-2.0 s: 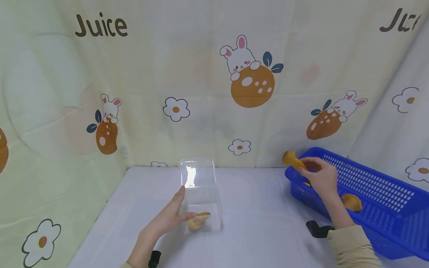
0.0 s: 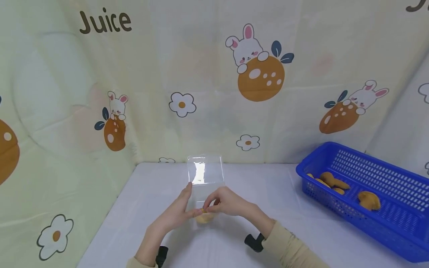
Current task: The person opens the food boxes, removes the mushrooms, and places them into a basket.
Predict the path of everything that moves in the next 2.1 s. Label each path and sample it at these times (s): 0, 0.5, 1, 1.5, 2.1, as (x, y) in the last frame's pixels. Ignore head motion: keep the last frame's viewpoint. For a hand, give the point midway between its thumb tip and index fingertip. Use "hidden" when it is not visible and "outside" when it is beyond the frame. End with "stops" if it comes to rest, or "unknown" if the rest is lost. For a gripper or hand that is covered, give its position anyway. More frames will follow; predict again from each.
yellow mushroom: (206, 216) (205, 215) (210, 195) (254, 172) (317, 174)
right hand: (213, 209) (216, 206) (226, 187) (272, 167) (335, 166)

